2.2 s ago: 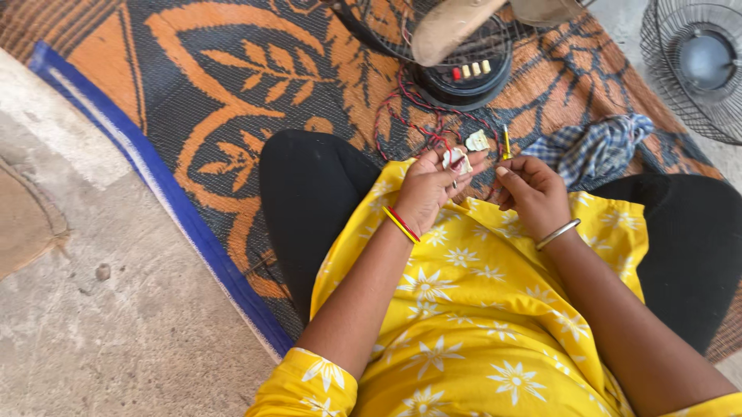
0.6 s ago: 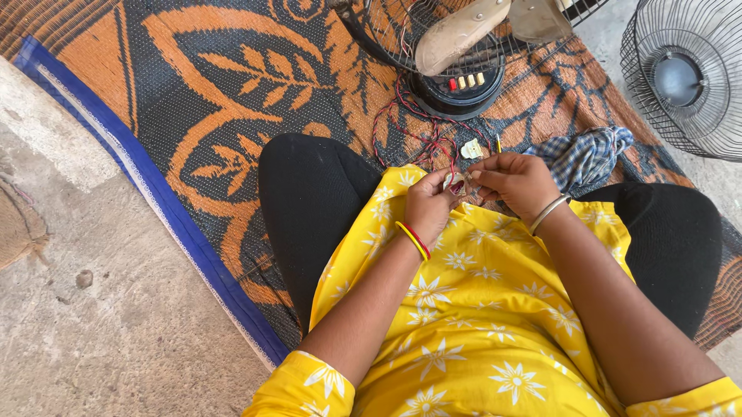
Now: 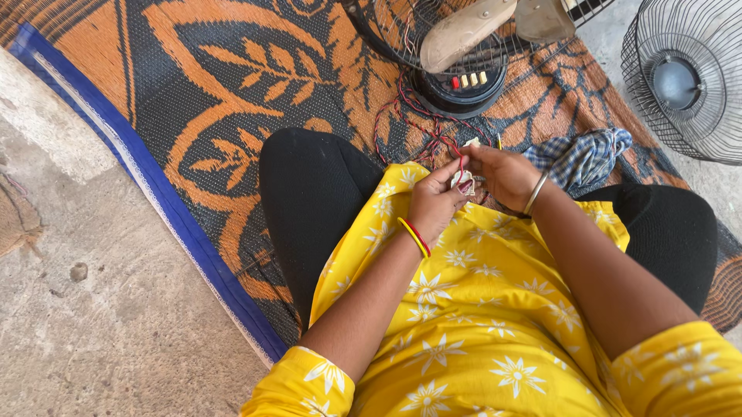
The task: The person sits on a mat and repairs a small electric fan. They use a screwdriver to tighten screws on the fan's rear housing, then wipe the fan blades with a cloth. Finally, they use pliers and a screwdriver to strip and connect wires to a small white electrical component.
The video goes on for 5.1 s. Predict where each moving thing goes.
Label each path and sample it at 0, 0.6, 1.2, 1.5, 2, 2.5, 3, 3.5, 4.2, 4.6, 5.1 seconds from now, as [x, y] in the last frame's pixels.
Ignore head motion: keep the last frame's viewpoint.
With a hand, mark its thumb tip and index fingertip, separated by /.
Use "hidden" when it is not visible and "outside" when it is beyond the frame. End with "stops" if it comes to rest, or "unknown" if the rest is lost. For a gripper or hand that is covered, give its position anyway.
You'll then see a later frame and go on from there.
white plug body with metal pins: [463, 182] [456, 188] [469, 181] [474, 183] [475, 188] [468, 195] [462, 188] [461, 184] [470, 187] [472, 191] [470, 198]
left hand: [467, 190]/[467, 157] [452, 190]/[459, 169] [475, 181]/[474, 166] [479, 188]/[479, 168] [473, 192]/[483, 171] [467, 201]/[473, 177] [461, 194]/[464, 170] [456, 192]/[459, 166] [471, 191]/[474, 178] [469, 193]/[481, 190] [464, 200]/[473, 194]
right hand: [476, 150]/[456, 156] [472, 152]/[467, 156] [432, 153]/[444, 153] [449, 176]/[450, 173] [455, 137]/[456, 157] [478, 158]/[471, 159] [477, 167]/[471, 163] [478, 156]/[469, 158] [451, 169]/[454, 167] [462, 164]/[455, 160] [462, 172]/[455, 167]

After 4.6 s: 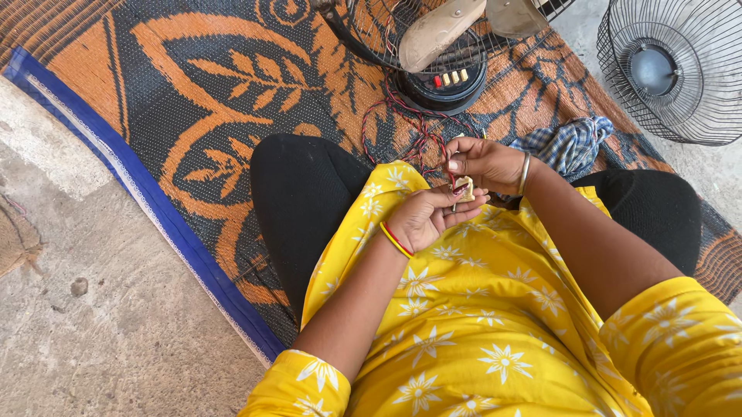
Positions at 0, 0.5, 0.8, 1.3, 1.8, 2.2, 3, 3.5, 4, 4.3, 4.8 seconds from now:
white plug body with metal pins: [461, 190] [460, 197] [451, 193] [449, 184] [448, 184] [450, 186] [440, 181] [443, 179] stops
left hand: [458, 192]/[470, 188] [454, 199]/[463, 193] [453, 200]/[454, 186] [449, 187]/[449, 178] [447, 185]/[444, 174] [450, 190]/[448, 182] [439, 189]/[426, 144] [438, 187]/[430, 145] [441, 181]/[443, 169] [441, 180]/[444, 169] [442, 175]/[443, 167]
right hand: [450, 163]/[443, 160] [451, 172]/[444, 167] [461, 173]/[452, 170] [458, 173]/[457, 171] [460, 175]/[460, 166] [443, 178]/[436, 177] [435, 144]/[448, 157] [462, 160]/[458, 157] [457, 169]/[454, 162] [454, 172]/[451, 167] [452, 178]/[452, 173]

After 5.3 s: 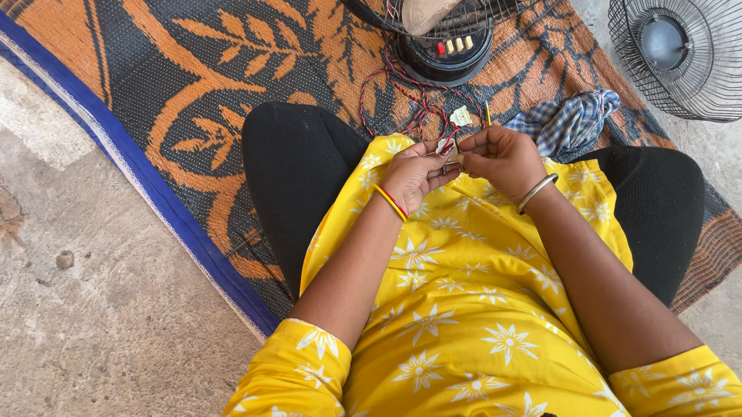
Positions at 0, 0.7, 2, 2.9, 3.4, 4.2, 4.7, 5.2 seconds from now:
white plug body with metal pins: [449, 152] [455, 139] stops
left hand: [445, 154]/[449, 145] [455, 144]/[459, 137] [457, 137]/[461, 127] stops
right hand: [464, 160]/[464, 148] [466, 160]/[473, 148] [470, 151]/[491, 146] [469, 153]/[486, 148] [467, 153]/[481, 150] [467, 153]/[469, 158] [465, 151]/[472, 160] [464, 156]/[473, 163]

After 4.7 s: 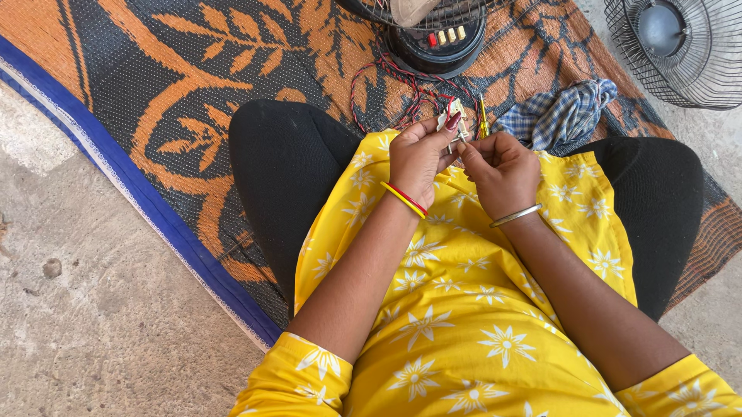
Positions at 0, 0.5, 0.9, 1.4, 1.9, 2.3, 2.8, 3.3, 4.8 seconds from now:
red and black twisted wire: [398, 90] [399, 90] [399, 93] [402, 93] [402, 94] [403, 95] [407, 94] [412, 97] [420, 93]
left hand: [452, 123]/[454, 117] [456, 124]/[456, 119] [450, 126]/[454, 121] [456, 132]/[459, 128] [454, 136]/[459, 129] [455, 134]/[460, 125] [451, 126]/[456, 122] [453, 129]/[457, 124] [467, 118]/[479, 116]
right hand: [463, 145]/[471, 154] [462, 149]/[472, 156] [461, 148]/[466, 154] [463, 146]/[465, 131] [447, 162]/[462, 131] [444, 165]/[486, 137] [447, 157]/[464, 149] [466, 140]/[470, 140] [467, 153]/[491, 140]

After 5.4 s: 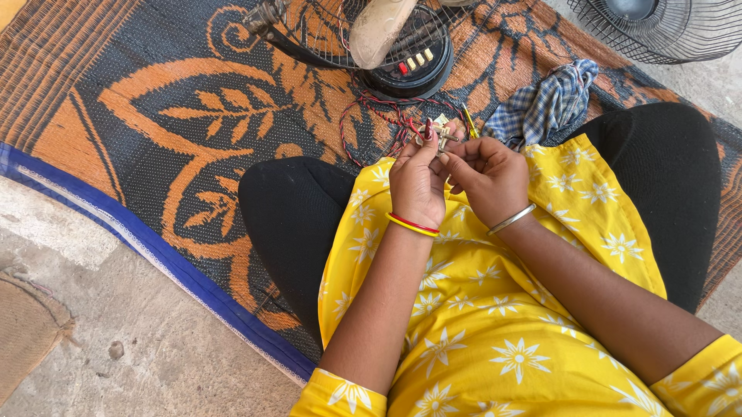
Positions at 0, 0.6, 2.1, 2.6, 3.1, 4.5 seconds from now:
left hand: [432, 132]/[438, 125] [436, 134]/[442, 131] [439, 140]/[441, 135] [438, 140]/[442, 135] [438, 141]/[445, 140] [422, 141]/[430, 135]
right hand: [447, 157]/[448, 156] [450, 161]/[454, 160] [457, 155]/[466, 148] [457, 161]/[462, 154] [451, 165]/[465, 158] [471, 156]/[477, 162]

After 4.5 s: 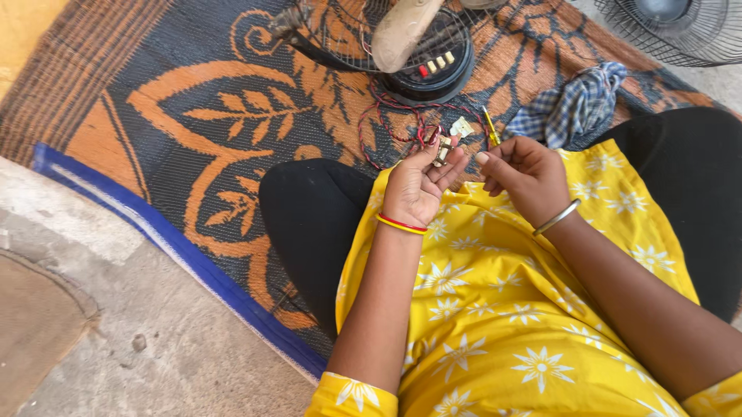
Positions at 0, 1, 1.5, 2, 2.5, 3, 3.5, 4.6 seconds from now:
white plug body with metal pins: [439, 146] [432, 164] [438, 150] [439, 144] [444, 143] [433, 132] [432, 127] [436, 127]
cream plastic plug cover: [461, 127] [461, 127] [461, 115] [452, 136] [415, 163] [400, 164] stops
red and black twisted wire: [401, 126] [401, 126] [400, 116] [394, 118] [387, 123] [372, 129] [371, 128] [367, 135]
left hand: [434, 144]/[442, 138] [435, 155]/[437, 154] [441, 145]/[443, 145] [443, 141]/[447, 139] [447, 137]/[450, 137] [436, 129]/[436, 125] [434, 126]/[437, 119] [440, 123]/[445, 123]
right hand: [484, 159]/[490, 165] [489, 145]/[484, 132] [471, 130]/[460, 115] [480, 139]/[477, 130] [460, 153]/[454, 143] [454, 145]/[445, 129] [437, 145]/[431, 124] [431, 157]/[438, 132]

